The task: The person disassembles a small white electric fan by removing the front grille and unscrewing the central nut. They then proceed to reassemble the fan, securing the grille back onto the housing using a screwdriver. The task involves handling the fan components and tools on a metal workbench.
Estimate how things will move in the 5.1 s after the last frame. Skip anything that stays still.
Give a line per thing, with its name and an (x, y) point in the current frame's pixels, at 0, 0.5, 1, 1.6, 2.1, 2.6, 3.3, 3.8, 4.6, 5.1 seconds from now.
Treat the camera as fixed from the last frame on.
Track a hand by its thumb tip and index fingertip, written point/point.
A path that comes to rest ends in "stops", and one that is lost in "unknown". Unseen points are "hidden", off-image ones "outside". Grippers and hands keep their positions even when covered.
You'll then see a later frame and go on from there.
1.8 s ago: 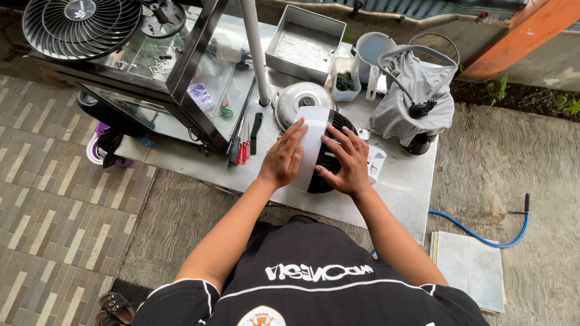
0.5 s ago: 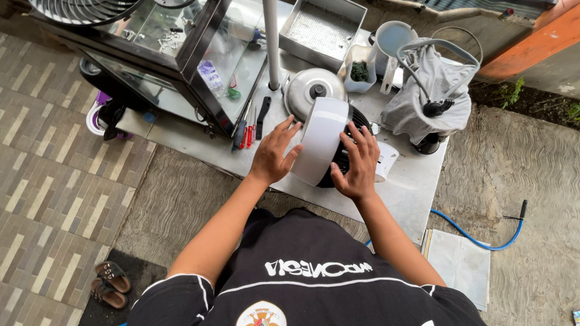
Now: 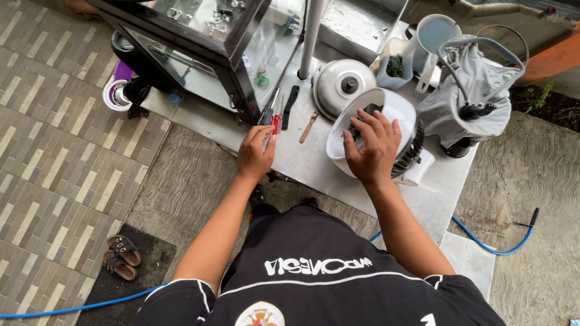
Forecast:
small white fan with black grille: (376, 136) (383, 135) (383, 135) (383, 135) (383, 135) (383, 145) (385, 149) (387, 155) (356, 160) (362, 159)
large black-handled screwdriver: (268, 112) (268, 112) (271, 116) (296, 105) (378, 162) (462, 193) (458, 161) (465, 171) (434, 176) (442, 179)
left hand: (274, 136)/(273, 128) (251, 142)/(253, 131) (241, 145)/(246, 139) (258, 146)/(265, 140) (316, 139)/(323, 131) (388, 153)/(383, 137) (413, 188)/(426, 155) (364, 144)/(363, 120) (327, 118)/(325, 135) (345, 124)/(338, 130)
right hand: (346, 133)/(353, 120) (281, 133)/(283, 125) (267, 129)/(281, 122) (307, 123)/(310, 118) (415, 177)/(404, 171) (503, 191)/(476, 189) (423, 157)/(444, 150) (436, 171)/(448, 160) (416, 170)/(409, 178) (416, 183)/(418, 166)

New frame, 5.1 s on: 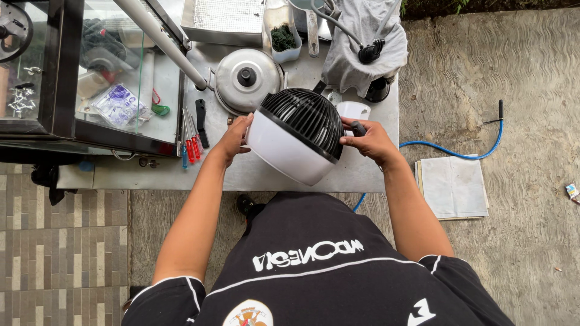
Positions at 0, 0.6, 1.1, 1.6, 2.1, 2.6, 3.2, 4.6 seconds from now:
small white fan with black grille: (295, 134) (297, 128) (288, 132) (287, 135) (286, 134) (285, 132) (281, 132) (292, 147)
large black-handled screwdriver: (356, 129) (361, 133) (349, 141) (348, 142) (343, 155) (340, 147) (339, 147) (322, 135)
black plastic bracket arm: (319, 88) (272, 91) (254, 107) (251, 105) (249, 103) (248, 104) (243, 104) (244, 148)
left hand: (249, 115)/(254, 120) (253, 109)/(257, 108) (245, 113)/(256, 105) (242, 118)/(246, 111) (241, 114)/(247, 110) (238, 112)/(248, 111) (232, 114)/(246, 118) (236, 164)/(234, 156)
right hand: (341, 141)/(341, 121) (340, 146)/(345, 113) (327, 153)/(332, 122) (325, 155)/(339, 139) (333, 163)/(332, 157) (322, 159)/(330, 148) (322, 157)/(327, 148) (309, 153)/(308, 119)

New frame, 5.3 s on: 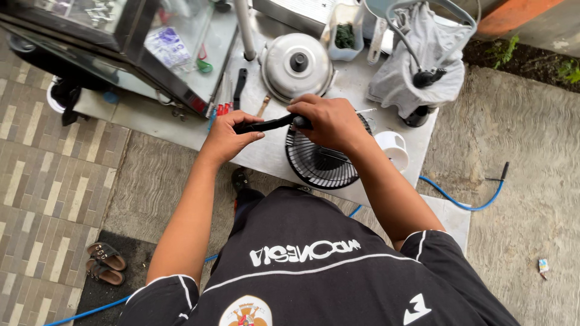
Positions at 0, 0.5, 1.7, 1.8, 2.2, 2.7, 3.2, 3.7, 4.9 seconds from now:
large black-handled screwdriver: (302, 121) (259, 122) (260, 117) (258, 114) (259, 115) (281, 136) (374, 146) (318, 106) (306, 119)
black plastic bracket arm: (265, 125) (234, 107) (251, 90) (253, 90) (254, 98) stops
left hand: (262, 136)/(260, 122) (218, 109)/(227, 104) (230, 136)/(236, 118) (227, 139)/(233, 120) (219, 138)/(228, 129) (252, 131)/(261, 127) (290, 126)/(295, 118) (290, 138)/(291, 126) (292, 140)/(293, 133)
right hand: (296, 127)/(292, 109) (255, 121)/(246, 105) (247, 117)/(255, 128) (246, 113)/(258, 120) (247, 117)/(254, 115) (280, 127)/(283, 112) (390, 141)/(395, 128) (307, 115)/(312, 97) (293, 132)/(306, 111)

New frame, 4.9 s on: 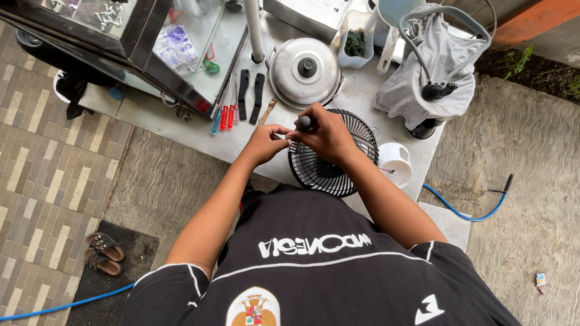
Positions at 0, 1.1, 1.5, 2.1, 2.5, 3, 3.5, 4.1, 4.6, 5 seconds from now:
large black-handled screwdriver: (304, 124) (297, 132) (296, 136) (293, 138) (294, 138) (296, 136) stops
right hand: (290, 136)/(304, 116) (293, 143)/(287, 117) (292, 146)/(291, 128) (294, 135)/(287, 124) (294, 139)/(288, 126) (295, 136)/(289, 119) (298, 137)/(290, 121) (291, 141)/(287, 128) (298, 136)/(291, 118) (297, 135)/(291, 117)

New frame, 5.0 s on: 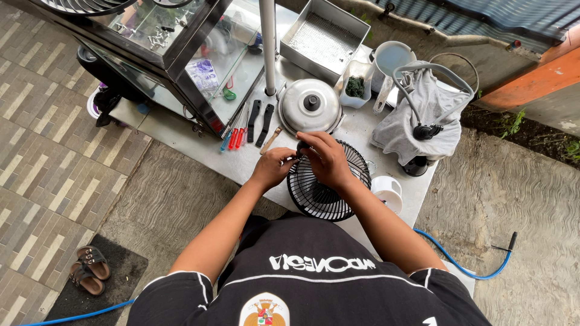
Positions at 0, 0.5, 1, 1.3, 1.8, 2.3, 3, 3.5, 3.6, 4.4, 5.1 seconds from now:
right hand: (302, 150)/(298, 133) (304, 151)/(297, 136) (299, 153)/(296, 140) (300, 150)/(299, 132) (297, 154)/(298, 135) (299, 155)/(305, 136) (296, 163)/(298, 143) (295, 157)/(302, 141) (296, 158)/(301, 143) (294, 156)/(297, 142) (298, 164)/(299, 143)

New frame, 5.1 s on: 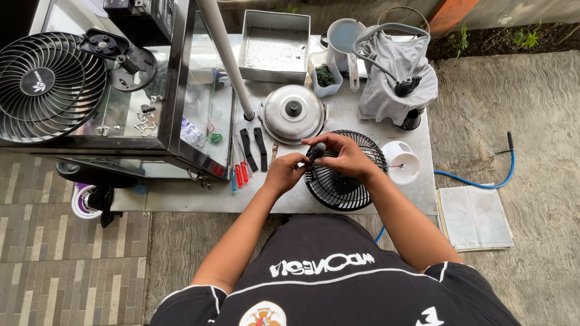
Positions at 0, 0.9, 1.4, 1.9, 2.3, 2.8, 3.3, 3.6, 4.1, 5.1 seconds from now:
large black-handled screwdriver: (316, 151) (317, 151) (320, 146) (325, 141) (317, 147) (327, 142) (356, 133) (361, 130) (368, 112) (257, 118)
small metal screw: hidden hidden hidden hidden hidden hidden (307, 158) (309, 154) (307, 141) hidden
left hand: (310, 168)/(308, 162) (309, 167)/(307, 161) (303, 167)/(308, 155) (301, 165)/(304, 154) (303, 170)/(308, 157) (302, 169)/(307, 154) (310, 165)/(310, 152) (309, 157)/(311, 153) (306, 145)/(306, 141) (228, 144)/(219, 141)
right hand: (319, 163)/(311, 145) (314, 162)/(306, 143) (315, 158)/(310, 137) (318, 153)/(314, 131) (312, 158)/(307, 137) (320, 153)/(317, 127) (357, 139)/(363, 111) (364, 134)/(370, 109) (365, 99)/(355, 92) (246, 133)/(248, 132)

